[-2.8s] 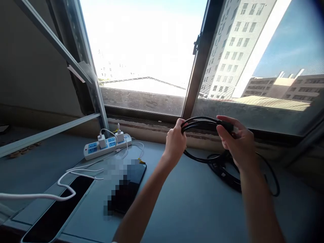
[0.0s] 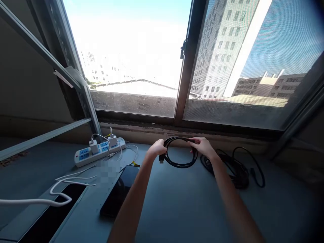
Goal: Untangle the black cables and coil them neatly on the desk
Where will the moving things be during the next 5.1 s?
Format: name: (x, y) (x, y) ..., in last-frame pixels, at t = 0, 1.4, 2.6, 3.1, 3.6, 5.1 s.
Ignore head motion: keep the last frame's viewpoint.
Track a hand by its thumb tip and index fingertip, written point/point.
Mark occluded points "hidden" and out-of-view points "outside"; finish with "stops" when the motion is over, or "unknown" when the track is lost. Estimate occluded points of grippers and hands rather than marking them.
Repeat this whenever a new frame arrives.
black HDMI cable: (180, 153) (175, 161) (168, 161) stops
black HDMI cable: (235, 168) (235, 168) hidden hidden (201, 143) (220, 142)
left hand: (168, 152)/(167, 149) (166, 152)/(162, 149) (192, 171)/(188, 165) (206, 176)/(200, 171) (204, 130)/(217, 138) (226, 151)/(216, 142)
right hand: (186, 141)/(187, 140) (185, 155)/(189, 151) unknown

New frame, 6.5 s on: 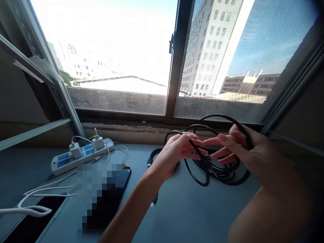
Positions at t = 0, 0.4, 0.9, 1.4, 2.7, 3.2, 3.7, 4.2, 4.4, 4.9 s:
black HDMI cable: (215, 147) (217, 138) (191, 147) (177, 152) (194, 141) (190, 144) (206, 121) (183, 127) (180, 132) (177, 139)
left hand: (195, 134)/(200, 139) (187, 123)/(195, 127) (191, 125)/(190, 123) (207, 143)/(195, 147) (180, 136)/(189, 141) (174, 132)/(181, 131) (182, 129)/(185, 148) (164, 124)/(167, 118) (161, 128)/(169, 119) (174, 124)/(174, 130)
right hand: (216, 138)/(232, 142) (221, 135)/(245, 142) (196, 153)/(204, 151) unknown

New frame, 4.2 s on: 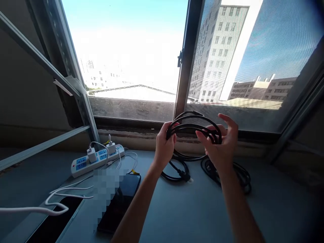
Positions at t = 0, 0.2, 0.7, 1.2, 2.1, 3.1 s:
black HDMI cable: (194, 135) (191, 140) (187, 148) (181, 140) (187, 145) (179, 162)
left hand: (175, 132)/(178, 126) (173, 136)/(179, 127) (186, 132)/(185, 138) (182, 129)/(171, 141) (172, 123)/(170, 138) (168, 156)/(167, 152)
right hand: (198, 134)/(215, 117) (195, 135)/(205, 119) (197, 132)/(197, 125) (191, 136)/(191, 137) (200, 141)/(204, 120) (187, 156)/(185, 149)

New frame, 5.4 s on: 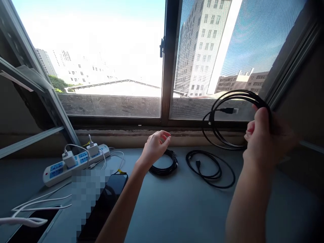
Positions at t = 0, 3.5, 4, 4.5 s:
black HDMI cable: (236, 119) hidden (165, 160) (163, 148)
phone in a light case: (29, 228) (29, 239) (27, 235) (27, 235)
left hand: (171, 137)/(171, 138) outside (211, 175)/(198, 160) (187, 120)/(194, 123)

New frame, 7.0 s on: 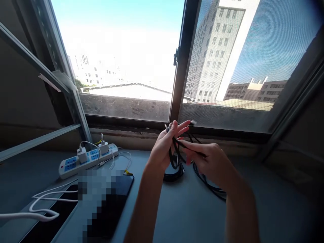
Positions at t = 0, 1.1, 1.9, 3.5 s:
black HDMI cable: (181, 145) (191, 142) (200, 131) (206, 130)
right hand: (185, 149)/(176, 142) (195, 149)/(203, 118) (202, 127)/(204, 138) (222, 125)/(228, 145)

